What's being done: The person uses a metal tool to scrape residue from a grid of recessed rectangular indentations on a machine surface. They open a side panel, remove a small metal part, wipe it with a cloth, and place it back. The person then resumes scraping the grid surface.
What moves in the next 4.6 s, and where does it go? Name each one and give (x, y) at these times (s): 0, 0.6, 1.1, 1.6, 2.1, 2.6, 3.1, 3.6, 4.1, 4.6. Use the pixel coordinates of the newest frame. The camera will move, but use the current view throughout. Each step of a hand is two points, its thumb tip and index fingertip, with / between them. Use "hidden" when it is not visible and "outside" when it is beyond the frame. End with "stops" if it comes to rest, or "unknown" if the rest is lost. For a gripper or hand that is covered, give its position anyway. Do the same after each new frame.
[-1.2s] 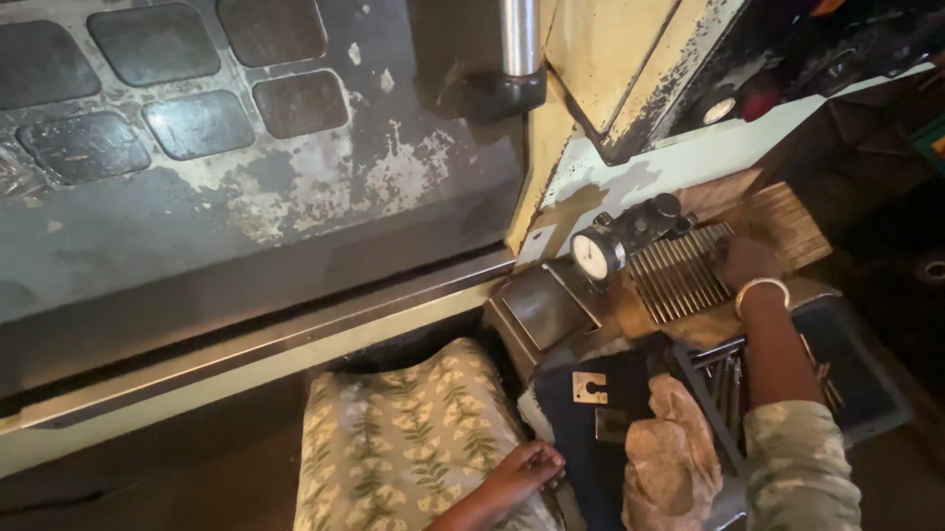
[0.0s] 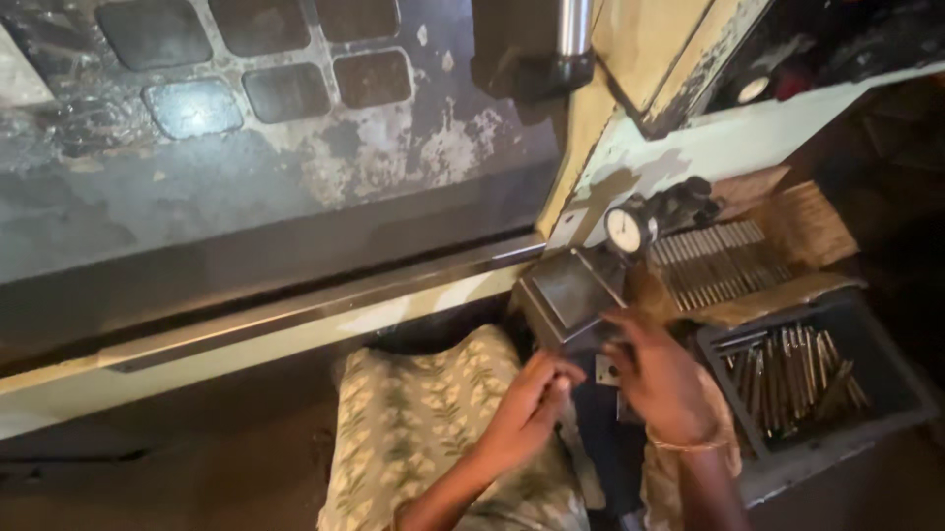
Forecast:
slim steel rod: hidden hidden hidden hidden (748, 211) outside outside outside stops
left hand: (564, 383)/(572, 382) (590, 435)/(598, 421) (457, 391)/(459, 380) (435, 392)/(430, 376) (462, 393)/(447, 377) (438, 348)/(421, 324) (425, 164)/(397, 79) (421, 16)/outside outside outside
right hand: (616, 352)/(611, 318) (553, 371)/(565, 322) (751, 408)/(769, 411) (742, 397)/(745, 387) (619, 211)/(631, 204) outside outside outside outside outside

